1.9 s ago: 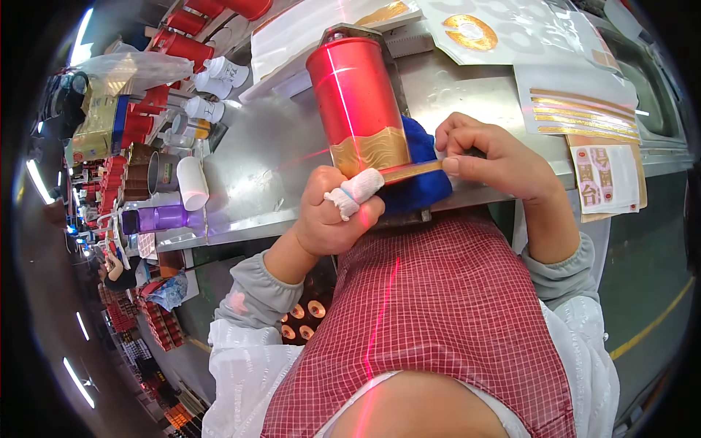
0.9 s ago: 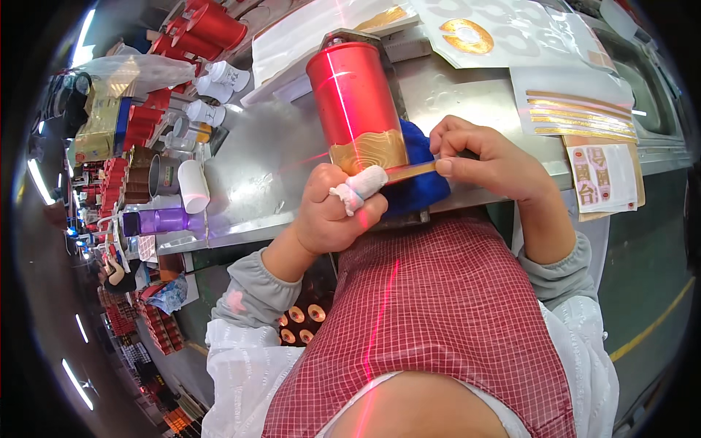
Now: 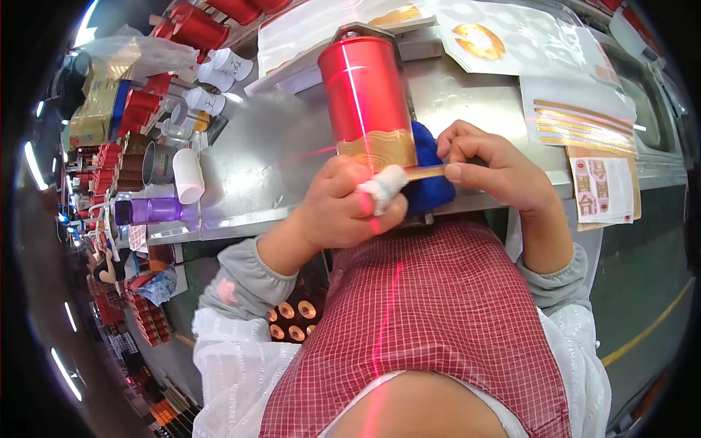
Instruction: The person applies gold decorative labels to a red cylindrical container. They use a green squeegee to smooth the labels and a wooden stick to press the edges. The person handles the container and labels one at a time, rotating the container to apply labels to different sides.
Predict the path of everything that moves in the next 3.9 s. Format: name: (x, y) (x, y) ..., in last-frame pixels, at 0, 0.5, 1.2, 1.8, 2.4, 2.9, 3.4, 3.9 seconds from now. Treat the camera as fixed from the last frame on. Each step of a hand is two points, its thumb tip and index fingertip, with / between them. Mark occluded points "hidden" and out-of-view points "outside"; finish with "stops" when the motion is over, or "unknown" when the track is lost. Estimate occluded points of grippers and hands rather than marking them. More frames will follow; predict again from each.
thin gold label strip: (418, 173) (407, 176) (390, 180) (387, 182) (387, 178) (391, 178) (394, 177) (364, 183)
green squeegee: hidden hidden hidden hidden hidden (457, 206) (437, 209) (431, 203)
left hand: (378, 206)/(393, 207) (388, 203)/(407, 200) (371, 173)/(333, 116) (355, 218)/(323, 172) (369, 184)/(336, 131) (367, 168)/(335, 122) (375, 168)/(337, 123) (384, 170)/(337, 122)
right hand: (449, 173)/(464, 179) (448, 175)/(461, 176) (416, 188)/(433, 166) (416, 185)/(434, 166) (414, 183)/(433, 164) (460, 194)/(450, 154) (440, 196)/(429, 170) (429, 189)/(419, 163)

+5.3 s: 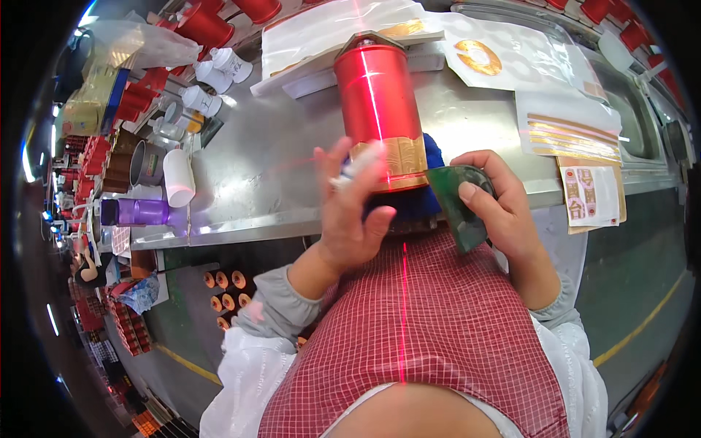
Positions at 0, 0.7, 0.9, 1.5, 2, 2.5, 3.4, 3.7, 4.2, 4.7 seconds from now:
thin gold label strip: (400, 183) (400, 183) (396, 184) (393, 184) (398, 183) (371, 187) (411, 181) (377, 183) (379, 184) (389, 180)
green squeegee: (461, 205) (451, 209) (444, 203) (440, 190) (453, 173) (444, 189) (456, 194) (418, 177) (424, 178) (438, 171)
left hand: (394, 201)/(382, 162) (384, 174)/(349, 125) (381, 174)/(350, 126) (381, 176)/(350, 125) (384, 180)/(349, 126) (394, 178)/(350, 124) (389, 207)/(403, 201) (386, 188)/(376, 142) (391, 191)/(349, 138) (401, 185)/(376, 122)
right hand: (461, 186)/(452, 167) (452, 195)/(441, 175) (447, 187)/(436, 167) (441, 172)/(426, 151) (447, 164)/(426, 142) (440, 177)/(422, 156) (456, 176)/(447, 153) (426, 167)/(431, 126) (424, 169)/(428, 134) (430, 167)/(434, 133)

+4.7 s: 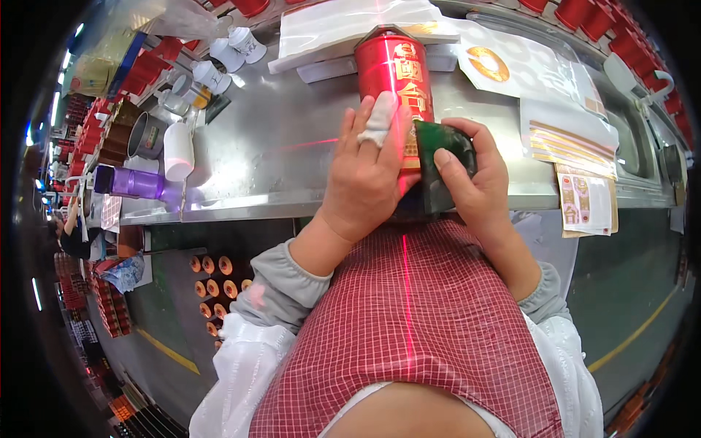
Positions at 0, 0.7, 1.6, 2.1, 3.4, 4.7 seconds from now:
red cylindrical bottle: (395, 105) (393, 102) (387, 108) (385, 110) (375, 133) (392, 111)
green squeegee: (444, 162) (444, 167) (434, 178) hidden hidden hidden
left hand: (405, 175)/(389, 110) (407, 168)/(383, 110) (386, 175)/(345, 126) (382, 177)/(362, 120) (390, 190)/(340, 137) (387, 83)/(358, 62)
right hand: (436, 156)/(442, 126) (438, 161)/(442, 133) (434, 174)/(436, 145) (605, 135)/(598, 108) (532, 41)/(541, 42) (415, 82)/(423, 79)

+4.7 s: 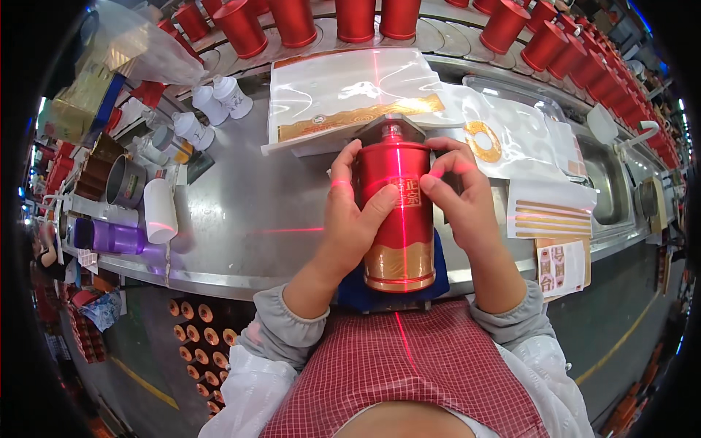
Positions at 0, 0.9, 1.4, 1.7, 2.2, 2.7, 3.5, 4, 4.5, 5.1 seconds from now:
green squeegee: hidden hidden (448, 209) (439, 212) (440, 209) (432, 207) hidden hidden hidden hidden
left hand: (395, 186)/(361, 146) (390, 189)/(358, 145) (398, 184)/(359, 142) (396, 183)/(360, 142) (396, 186)/(362, 140) (397, 186)/(362, 139) (380, 180)/(359, 141) (389, 189)/(359, 144) (392, 192)/(358, 146) (395, 194)/(355, 144)
right hand: (422, 183)/(429, 178) (429, 215)/(423, 181) (449, 190)/(439, 174) (440, 192)/(430, 175) (441, 185)/(430, 170) (431, 187)/(419, 171) (433, 217)/(420, 179) (408, 190)/(428, 140) (401, 192)/(429, 138) (414, 188)/(425, 139)

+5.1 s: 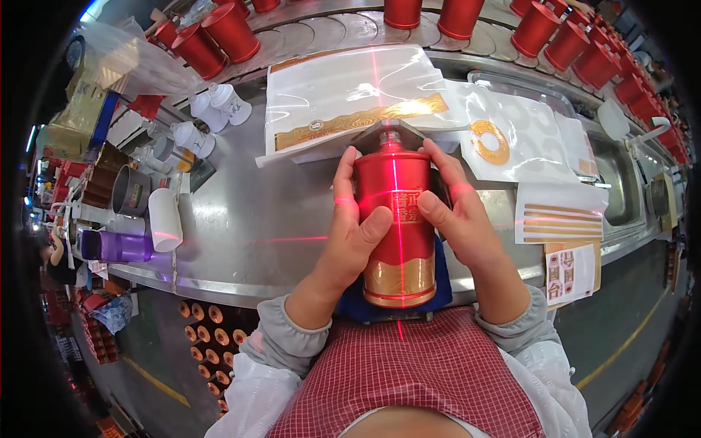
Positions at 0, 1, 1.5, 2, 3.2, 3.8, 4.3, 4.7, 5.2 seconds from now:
green squeegee: hidden hidden hidden hidden (469, 187) (436, 203) (433, 206) (453, 190) hidden
left hand: (391, 208)/(352, 151) (396, 209)/(354, 155) (391, 206)/(356, 155) (384, 193)/(359, 151) (400, 201)/(358, 153) (400, 202)/(360, 156) (401, 204)/(359, 157) (392, 191)/(360, 153) (398, 199)/(359, 153)

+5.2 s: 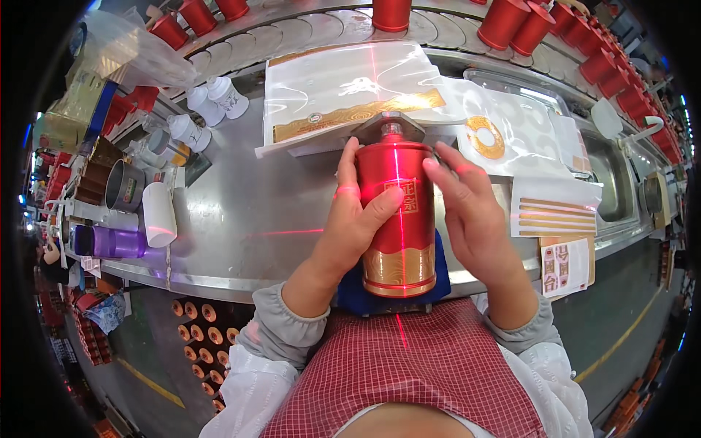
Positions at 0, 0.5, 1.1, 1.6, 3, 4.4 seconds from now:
small clear transfer film: hidden hidden hidden hidden (398, 193) (479, 127)
left hand: (398, 189)/(358, 145) (396, 186)/(358, 144) (389, 190)/(358, 146) (391, 188)/(358, 144) (386, 198)/(386, 175) (404, 212)/(398, 185)
right hand: (450, 198)/(429, 162) (430, 214)/(411, 181) (411, 196)/(434, 141) (418, 186)/(431, 140) (451, 179)/(435, 155) (484, 120)/(489, 112)

